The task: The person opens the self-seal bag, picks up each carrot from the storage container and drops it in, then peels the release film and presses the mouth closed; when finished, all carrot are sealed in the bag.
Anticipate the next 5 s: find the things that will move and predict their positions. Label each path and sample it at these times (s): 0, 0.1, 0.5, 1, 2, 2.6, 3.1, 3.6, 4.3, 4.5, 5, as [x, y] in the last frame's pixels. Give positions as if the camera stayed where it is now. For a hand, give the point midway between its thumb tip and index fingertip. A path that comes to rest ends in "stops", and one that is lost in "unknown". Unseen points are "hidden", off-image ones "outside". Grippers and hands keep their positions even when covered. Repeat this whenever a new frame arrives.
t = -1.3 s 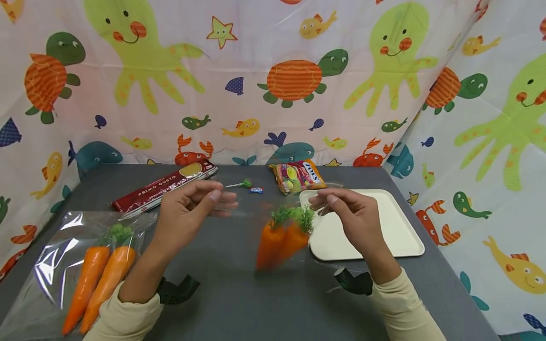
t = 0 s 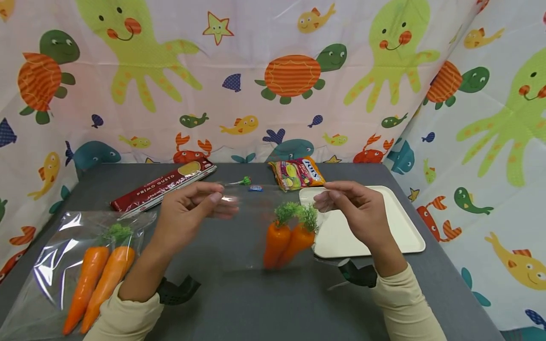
clear self-seal bag with two carrots: [270, 230] [269, 231] [267, 235] [264, 237] [261, 232] [262, 233] [262, 234] [262, 236] [260, 239] [257, 246] [251, 249]
left hand: [226, 193] [225, 193] [221, 197] [217, 199] [216, 197] [222, 201] [226, 200] [244, 209] [246, 213] [242, 209] [237, 209]
right hand: [328, 190] [329, 192] [327, 197] [326, 203] [321, 203] [322, 197] [306, 199] [296, 210] [297, 213] [300, 210] [297, 207]

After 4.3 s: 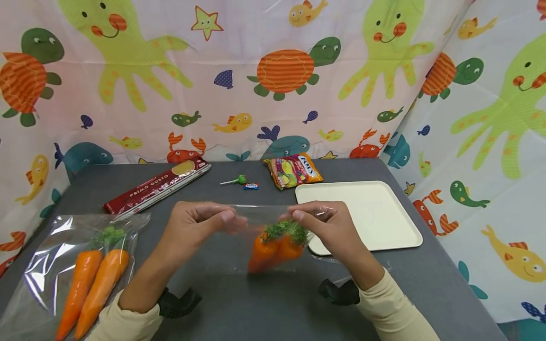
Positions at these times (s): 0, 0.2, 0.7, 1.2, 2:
clear self-seal bag with two carrots: [254, 240] [251, 246] [245, 250] [229, 261] [211, 263]
left hand: [239, 213] [235, 210] [230, 210] [213, 207] [192, 206]
right hand: [291, 212] [294, 209] [291, 206] [269, 206] [243, 204]

